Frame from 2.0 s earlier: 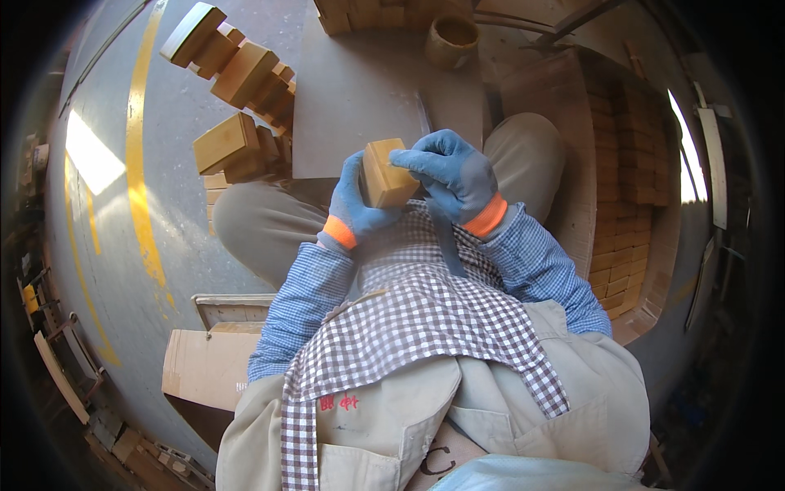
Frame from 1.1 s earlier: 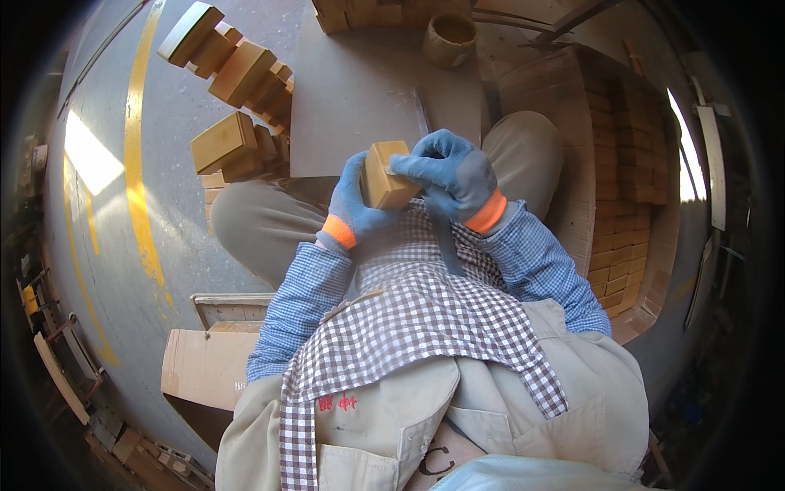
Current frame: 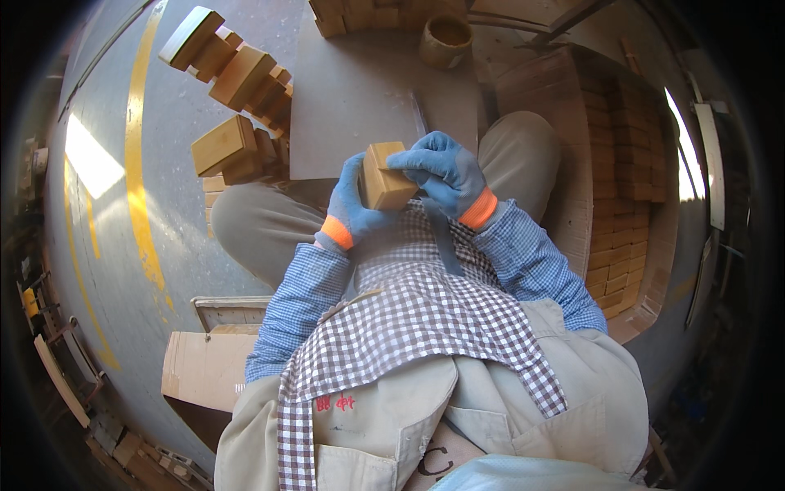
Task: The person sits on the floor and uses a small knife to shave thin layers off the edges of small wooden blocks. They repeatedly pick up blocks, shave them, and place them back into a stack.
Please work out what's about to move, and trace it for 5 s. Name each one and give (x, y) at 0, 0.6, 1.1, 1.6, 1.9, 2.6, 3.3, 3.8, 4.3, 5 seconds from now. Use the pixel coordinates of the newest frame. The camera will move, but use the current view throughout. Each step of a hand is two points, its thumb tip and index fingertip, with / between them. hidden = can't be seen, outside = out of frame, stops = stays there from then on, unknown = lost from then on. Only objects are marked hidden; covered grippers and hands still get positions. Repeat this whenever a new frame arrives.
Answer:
rectangular wooden block: (388, 176) (387, 186) (348, 133) (345, 123) (362, 136) (368, 133) (372, 139) stops
small knife with pale handle: hidden (397, 157) (447, 92) (452, 98) stops
gray sandpaper strip: (418, 115) (418, 115) (418, 115) (418, 115) (433, 124) (424, 176) (417, 178) (420, 181) (418, 176) (415, 169)
left hand: (401, 212)/(375, 156) (402, 223)/(381, 162) (364, 156)/(326, 131) (372, 145)/(320, 124) (360, 154)/(331, 141) (368, 137)/(362, 128) (361, 112)/(354, 101) (362, 113)/(355, 103) stops
right hand: (415, 172)/(396, 164) (389, 178)/(403, 162) (450, 98)/(450, 98) (402, 121)/(424, 93) (417, 115)/(423, 111) (406, 159)/(402, 152) (398, 155)/(401, 157) (401, 157)/(404, 160) (369, 102)/(379, 106) (385, 136)/(395, 144)

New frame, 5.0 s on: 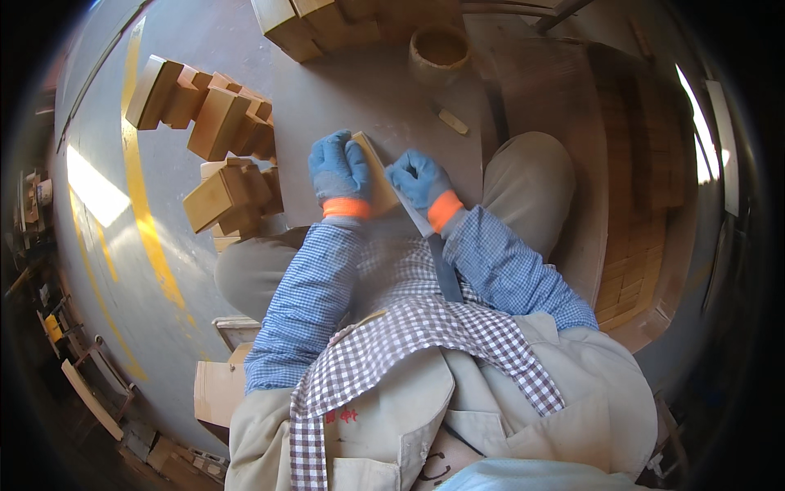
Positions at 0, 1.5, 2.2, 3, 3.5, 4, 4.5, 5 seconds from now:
gray sandpaper strip: (413, 210) (421, 227) (421, 222) (426, 225) (420, 228) (412, 207) (404, 186) (396, 167)
left hand: (356, 148)/(348, 137) (355, 171)/(355, 156) (351, 166)/(348, 153) (348, 160)/(344, 149) (358, 158)/(320, 141) (356, 148)/(332, 134) stops
right hand: (382, 165)/(393, 171) (400, 171)/(411, 177) (396, 167)/(405, 174) (394, 179)/(401, 185) (397, 176)/(402, 178) (364, 122)/(378, 125) (362, 119)/(375, 123) (370, 133)/(378, 140)

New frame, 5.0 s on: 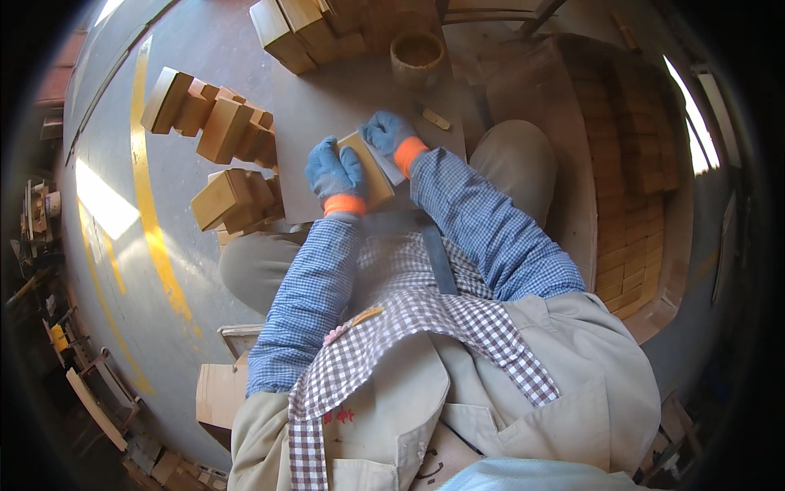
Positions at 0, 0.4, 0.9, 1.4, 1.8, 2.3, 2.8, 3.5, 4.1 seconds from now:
rectangular wooden block: (364, 171) (364, 168) (357, 174) (369, 174) (365, 167) (364, 168) (374, 165) (190, 268) (232, 177)
gray sandpaper strip: (384, 161) (388, 164) (409, 188) (411, 205) (411, 207) (409, 188) (412, 216) (403, 182) (418, 189)
left hand: (346, 151)/(330, 139) (344, 148)/(328, 138) (333, 173)/(307, 169) (351, 171)/(349, 157) (344, 165)/(343, 153) (348, 167)/(345, 153) (367, 165)/(346, 159) (187, 270)/(187, 279) (227, 169)/(213, 189)
right hand: (363, 137)/(372, 144) (365, 143)/(377, 149) (395, 157)/(399, 160) (394, 160)/(404, 163) (387, 156)/(399, 156) (385, 152)/(395, 158) (397, 190)/(403, 194) (387, 148)/(390, 154) (409, 157)/(413, 164)

